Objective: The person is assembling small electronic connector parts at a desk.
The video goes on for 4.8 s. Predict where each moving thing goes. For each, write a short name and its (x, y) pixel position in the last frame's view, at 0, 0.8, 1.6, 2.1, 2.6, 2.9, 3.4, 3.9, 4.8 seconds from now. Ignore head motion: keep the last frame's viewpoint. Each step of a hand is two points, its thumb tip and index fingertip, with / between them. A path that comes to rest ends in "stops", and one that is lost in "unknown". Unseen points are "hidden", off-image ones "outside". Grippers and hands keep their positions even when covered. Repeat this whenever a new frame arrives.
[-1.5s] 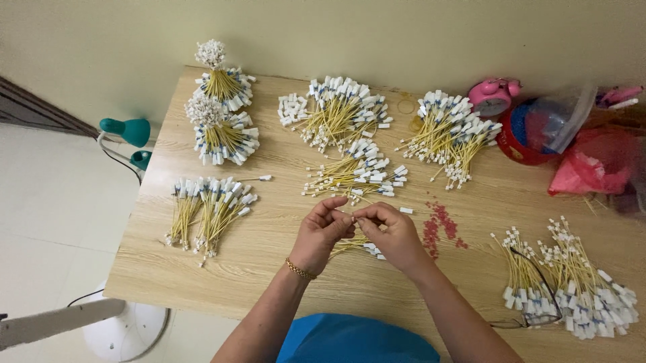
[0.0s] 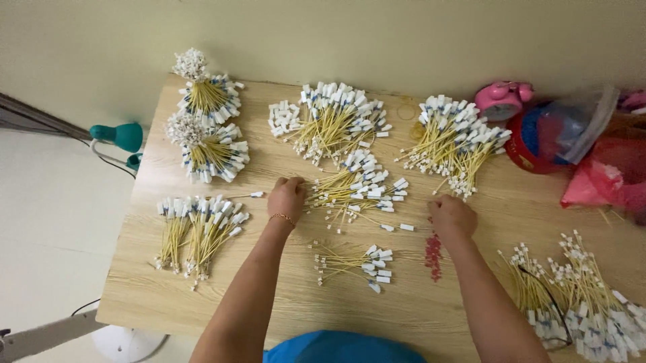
yellow wire with white connectors: hidden (325, 193) (356, 221) (357, 244) (361, 248) (358, 248) (351, 252) (344, 260) hidden
left hand: (301, 187)/(302, 180) (303, 195)/(301, 191) (328, 228)/(331, 221) (332, 244)/(329, 228) (335, 246)/(332, 230) (333, 242)/(331, 226) (329, 246)/(330, 237) (305, 220)/(302, 215) (327, 201)/(325, 197)
right hand: (431, 204)/(435, 206) (429, 201)/(434, 201) (356, 238)/(353, 229) (343, 249)/(343, 244) (343, 252)/(344, 248) (346, 250)/(343, 244) (336, 252)/(333, 247) (353, 264)/(351, 256) (435, 214)/(442, 214)

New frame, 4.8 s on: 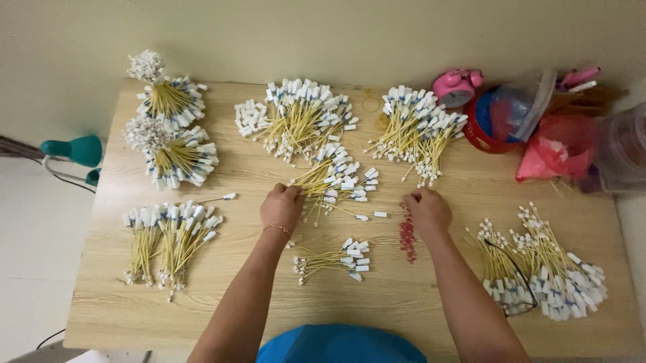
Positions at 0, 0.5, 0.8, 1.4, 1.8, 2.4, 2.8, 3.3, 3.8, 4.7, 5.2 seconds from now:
yellow wire with white connectors: hidden (321, 193) (333, 201) (352, 216) (338, 227) (340, 231) (339, 231) (334, 241) hidden hidden hidden
left hand: (302, 195)/(299, 192) (304, 195)/(300, 193) (303, 206)/(303, 200) (309, 223)/(307, 217) (312, 228)/(307, 218) (313, 230)/(312, 219) (310, 232)/(308, 218) (312, 237)/(312, 228) (294, 232)/(294, 227) (286, 207)/(283, 202) (276, 206)/(274, 202)
right hand: (406, 198)/(413, 198) (404, 194)/(411, 195) (367, 205)/(364, 198) (326, 231)/(323, 221) (320, 234)/(319, 227) (322, 236)/(322, 230) (325, 236)/(321, 230) (321, 240)/(320, 238) (398, 205)/(407, 205) (390, 206)/(392, 202) (379, 206)/(378, 203)

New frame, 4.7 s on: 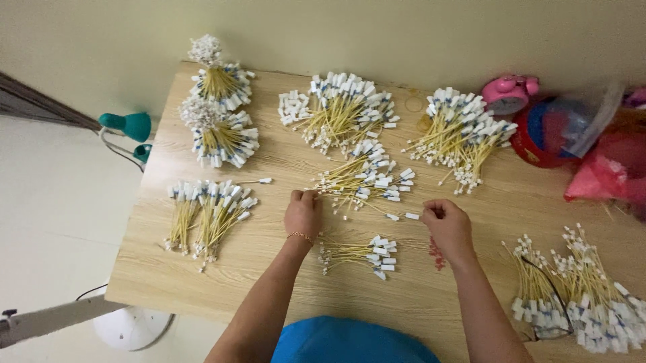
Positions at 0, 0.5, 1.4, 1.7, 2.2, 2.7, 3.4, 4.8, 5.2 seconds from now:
yellow wire with white connectors: hidden hidden (356, 206) (371, 216) (370, 225) (369, 228) (364, 230) (346, 227) (346, 227)
left hand: (318, 200)/(315, 195) (308, 198)/(307, 195) (330, 213)/(328, 211) (338, 217)/(341, 211) (342, 223)/(346, 219) (345, 227)/(343, 214) (344, 229)/(342, 213) (306, 191)/(305, 186) (310, 196)/(309, 193)
right hand: (423, 212)/(425, 208) (413, 210)/(412, 207) (380, 221)/(376, 212) (362, 228)/(361, 221) (356, 233)/(355, 225) (356, 233)/(354, 223) (355, 235)/(353, 231) (435, 204)/(440, 208) (431, 207)/(430, 205)

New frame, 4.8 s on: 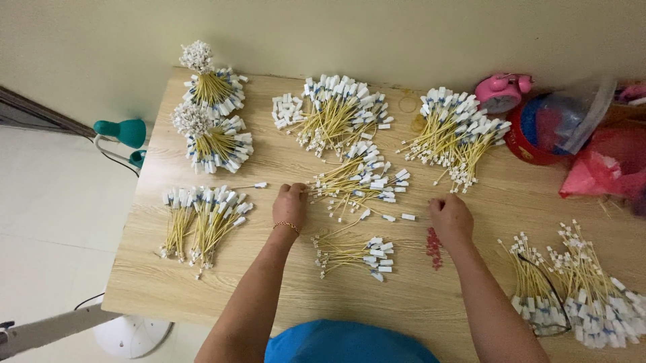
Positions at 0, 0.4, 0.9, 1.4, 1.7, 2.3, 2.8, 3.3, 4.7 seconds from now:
yellow wire with white connectors: hidden (330, 193) (358, 206) (369, 210) (370, 217) (368, 226) (368, 230) (361, 232) (344, 235)
left hand: (304, 192)/(303, 188) (308, 198)/(307, 194) (328, 218)/(329, 210) (337, 229)/(337, 220) (337, 229)/(337, 219) (341, 231)/(340, 218) (341, 231)/(341, 218) (339, 232)/(340, 218) (318, 184)/(315, 174)
right hand: (434, 202)/(439, 205) (430, 205)/(429, 203) (385, 215)/(380, 214) (356, 235)/(355, 226) (351, 238)/(354, 231) (352, 240)/(350, 230) (351, 242)/(349, 234) (351, 238)/(348, 234) (421, 209)/(426, 211)

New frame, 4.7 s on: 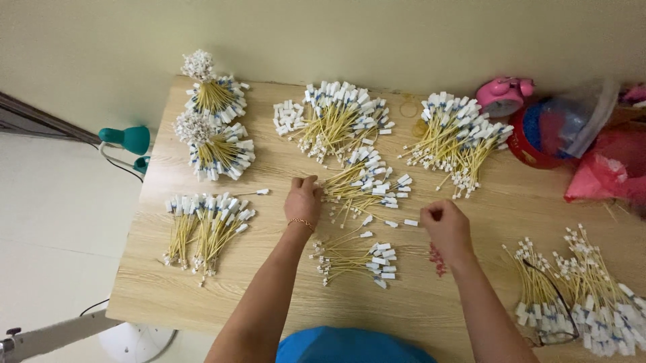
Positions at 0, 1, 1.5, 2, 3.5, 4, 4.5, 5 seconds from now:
yellow wire with white connectors: hidden (363, 198) (368, 228) (368, 239) hidden hidden hidden hidden
left hand: (319, 188)/(316, 179) (333, 203)/(334, 197) (338, 229)/(338, 216) (338, 235)/(337, 220) (311, 221)/(310, 215) (338, 209)/(332, 202) (344, 200)/(340, 197) (304, 202)/(299, 194)
right hand: (423, 213)/(428, 215) (366, 218)/(365, 211) (351, 236)/(349, 229) (350, 245)/(350, 237) (432, 225)/(439, 225) (439, 223)/(445, 227) (421, 223)/(416, 218) (391, 229)/(387, 218)

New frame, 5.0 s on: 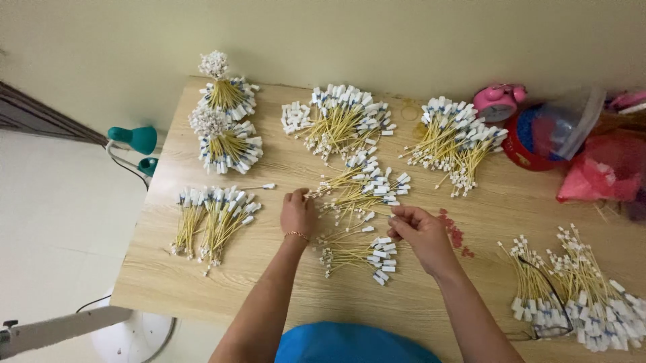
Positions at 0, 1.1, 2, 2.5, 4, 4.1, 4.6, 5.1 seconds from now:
yellow wire with white connectors: hidden (347, 190) (378, 222) (375, 228) hidden hidden hidden hidden
yellow wire with white connectors: hidden hidden hidden hidden (346, 184) (347, 184) (344, 196) (341, 202)
left hand: (310, 198)/(306, 191) (323, 191)/(321, 189) (349, 220)/(353, 226) (348, 220)/(353, 226) (324, 186)/(327, 183) (327, 183)/(327, 181) (321, 202)/(321, 198) (314, 210)/(314, 203)
right hand: (394, 221)/(391, 211) (384, 214)/(378, 207) (362, 227)/(361, 216) (363, 231)/(359, 222) (437, 226)/(441, 221) (434, 226)/(440, 221) (437, 225)/(442, 225) (416, 230)/(419, 228)

